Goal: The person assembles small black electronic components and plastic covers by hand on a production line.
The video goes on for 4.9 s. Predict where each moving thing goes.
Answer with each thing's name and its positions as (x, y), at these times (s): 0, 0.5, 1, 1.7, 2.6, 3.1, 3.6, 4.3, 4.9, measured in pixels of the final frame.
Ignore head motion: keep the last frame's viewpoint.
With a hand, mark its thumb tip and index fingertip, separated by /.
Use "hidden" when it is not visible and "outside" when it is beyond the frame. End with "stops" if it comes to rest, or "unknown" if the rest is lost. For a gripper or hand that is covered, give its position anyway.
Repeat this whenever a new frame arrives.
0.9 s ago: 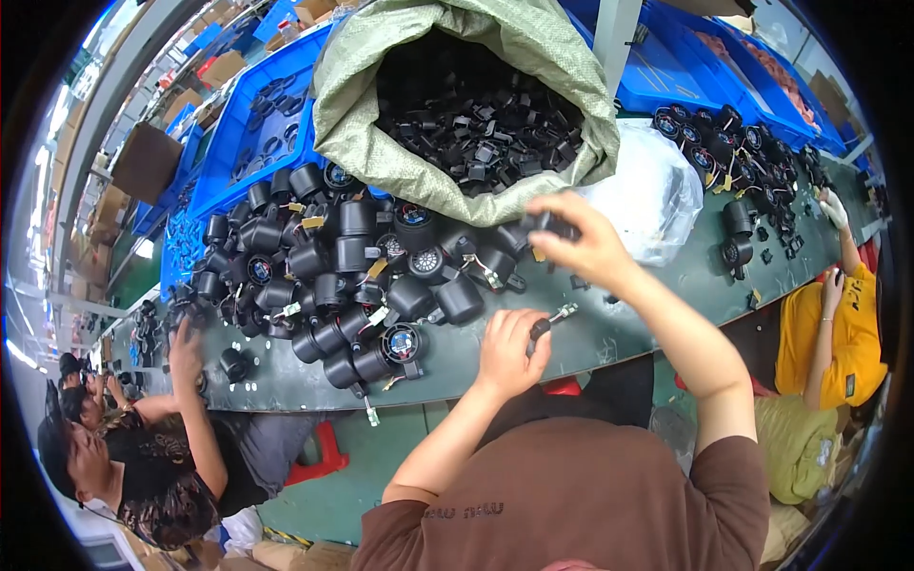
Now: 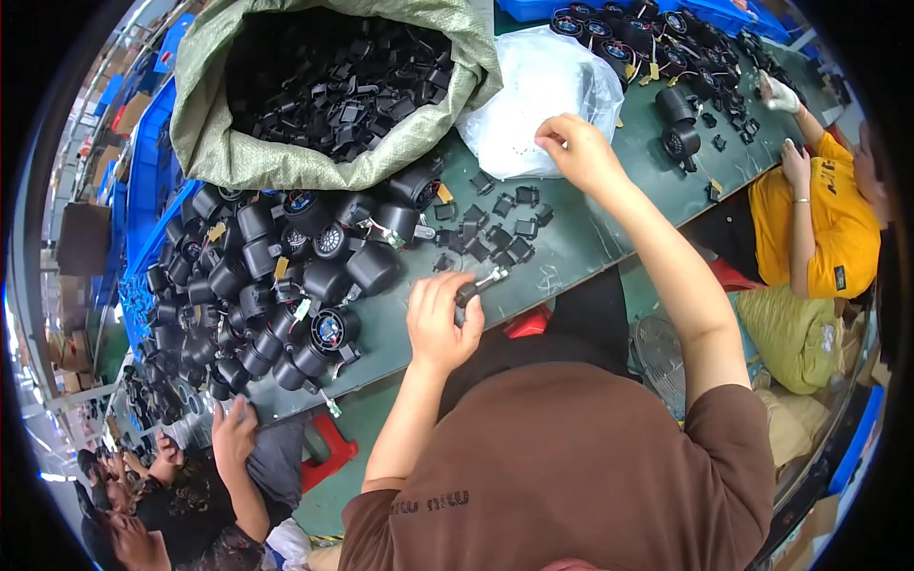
black cylindrical housing with wired circuit board: (464, 295) (478, 310) (478, 323) (477, 325) (294, 327) (211, 340) hidden hidden hidden
black cylindrical housing: (288, 373) (288, 373) (288, 373) (288, 373) (288, 373) (288, 373) (270, 361) (217, 367) hidden
black cylindrical housing: (311, 358) (311, 358) (311, 358) (311, 358) (311, 358) (311, 358) (302, 355) (253, 374) hidden
open black housing with blue circuit inside: (331, 328) (331, 328) (331, 328) (331, 328) (331, 328) (331, 328) (314, 327) stops
left hand: (477, 298)/(466, 275) (492, 312)/(481, 294) (488, 322)/(477, 299) (490, 322)/(475, 304) (323, 311)/(271, 312) (227, 318)/(199, 321) (338, 343)/(263, 333) (260, 352)/(220, 373) (353, 305)/(302, 291)
right hand: (542, 143)/(541, 139) (545, 135)/(546, 129) (499, 314)/(488, 308) (497, 308)/(488, 304) (494, 273)/(480, 273) (507, 289)/(502, 293) (491, 311)/(487, 312) (497, 311)/(494, 313) (546, 288)/(542, 289)

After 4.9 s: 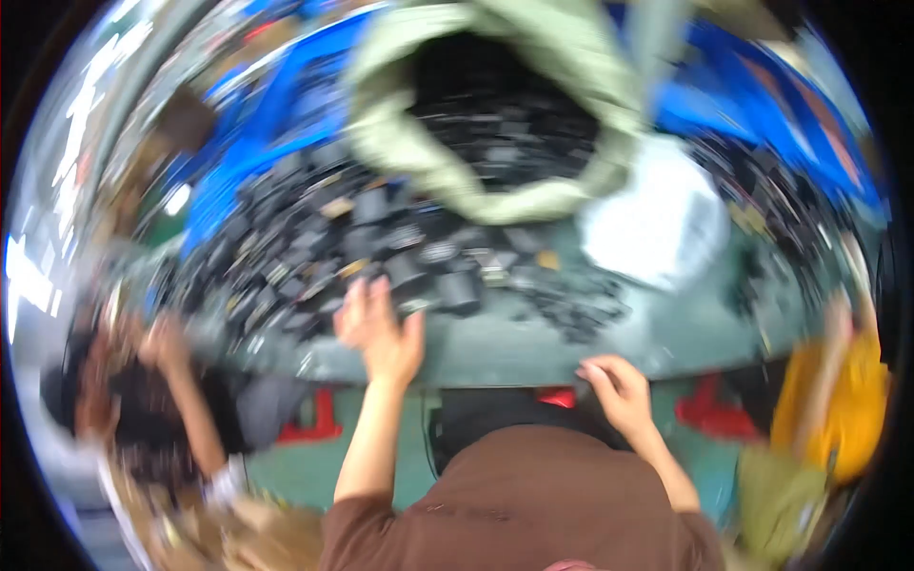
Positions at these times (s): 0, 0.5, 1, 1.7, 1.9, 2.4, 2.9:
black cylindrical housing with red and white wires: (747, 285) (749, 282) (619, 358) (530, 368) (521, 365) stops
left hand: (419, 313)/(382, 280) (478, 344)/(463, 312) (548, 344)/(570, 348) (523, 391)/(539, 347) (504, 386)/(519, 342) (519, 365)/(517, 340) (519, 364)/(520, 350)
right hand: (592, 371)/(587, 370) (739, 292)/(770, 279) (627, 386)/(630, 354) (568, 372)/(561, 351) (542, 365)/(539, 351) (535, 363)/(534, 351) (535, 361)/(537, 353)

